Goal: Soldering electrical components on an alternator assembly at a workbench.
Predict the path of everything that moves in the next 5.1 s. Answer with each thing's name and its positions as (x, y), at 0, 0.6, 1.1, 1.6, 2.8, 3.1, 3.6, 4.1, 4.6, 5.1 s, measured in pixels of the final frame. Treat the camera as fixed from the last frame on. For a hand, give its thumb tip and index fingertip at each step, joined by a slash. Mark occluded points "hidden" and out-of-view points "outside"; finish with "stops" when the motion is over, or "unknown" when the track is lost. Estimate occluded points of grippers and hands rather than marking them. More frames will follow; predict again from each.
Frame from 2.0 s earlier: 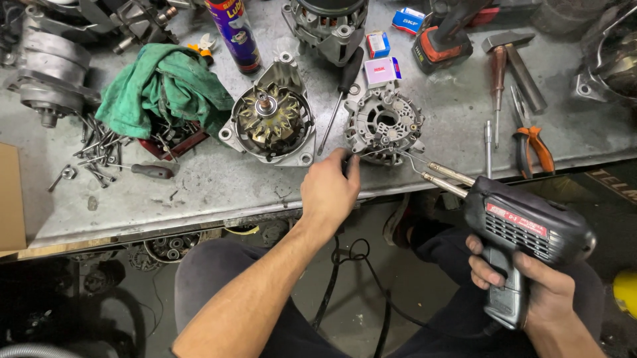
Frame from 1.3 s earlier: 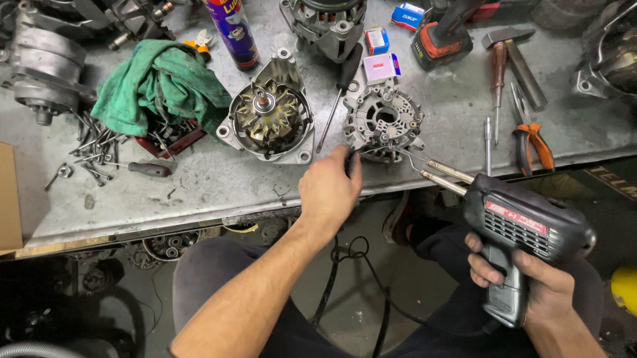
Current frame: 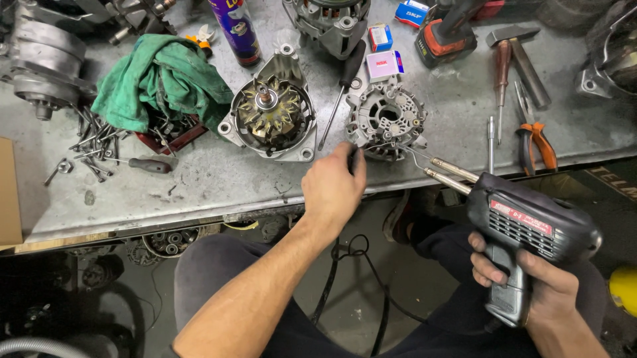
right hand: (524, 260)/(493, 207) (531, 264)/(500, 204) (531, 263)/(505, 199) (530, 261)/(499, 204) (521, 263)/(493, 206) stops

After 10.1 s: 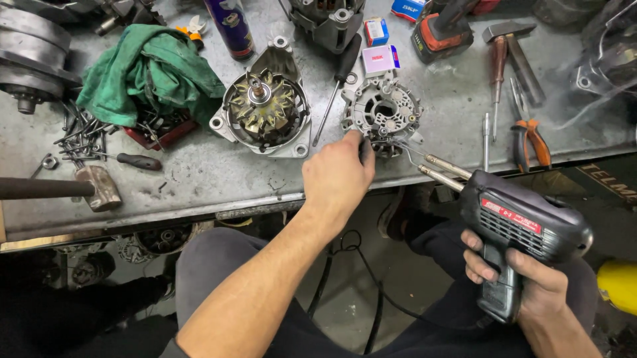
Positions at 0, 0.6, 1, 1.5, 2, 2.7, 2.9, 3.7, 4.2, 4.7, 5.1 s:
black soldering gun: (521, 220) (528, 219) (522, 223) (536, 220) (507, 246) (458, 257) (454, 259) (450, 260) (452, 266) (513, 259) (570, 244)
blue solder wire spool: (361, 163) (359, 162) (364, 160) (352, 159) (340, 159) (341, 163) (342, 164) (342, 163) (339, 163) (319, 173) (336, 147)
left hand: (365, 150)/(353, 150) (366, 148)/(352, 151) (369, 149)/(354, 150) (367, 141)/(349, 141) (358, 144)/(343, 149) (360, 149)/(343, 153) (361, 149)/(344, 150) (361, 150)/(345, 151) (357, 148)/(342, 150) (336, 137)/(326, 147) (368, 157)/(341, 138)
right hand: (513, 261)/(487, 204) (521, 259)/(488, 214) (525, 254)/(485, 211) (531, 256)/(493, 211) (485, 291)/(476, 237) (438, 292)/(457, 216) (434, 293)/(454, 214) (438, 287)/(450, 214) (445, 293)/(451, 221) (473, 301)/(490, 239) (545, 283)/(524, 234)

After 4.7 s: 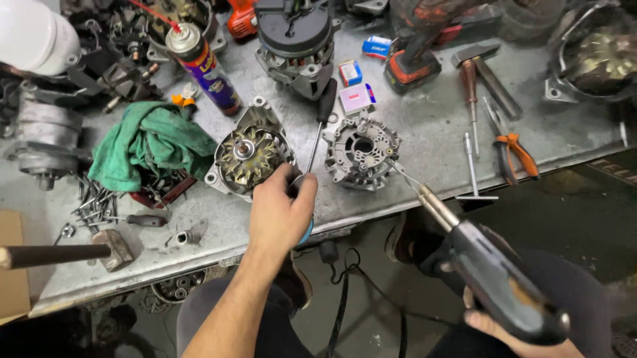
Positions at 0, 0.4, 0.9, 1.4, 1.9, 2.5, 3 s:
black soldering gun: (500, 278) (545, 260) (538, 254) (551, 256) (566, 258) (451, 169) (435, 156)
blue solder wire spool: (298, 214) (317, 185) hidden hidden hidden (278, 215) (274, 221)
silver alternator housing with rectifier: (362, 150) (367, 153) (370, 140) (365, 135) (371, 155) stops
left hand: (308, 180)/(303, 188) (348, 191)/(322, 175) (351, 176)/(322, 145) (353, 168)/(326, 152) (327, 165)/(310, 140) (306, 195)/(278, 198) (305, 198)/(274, 201)
right hand: (466, 324)/(475, 259) (524, 303)/(501, 253) (522, 272)/(494, 244) unknown

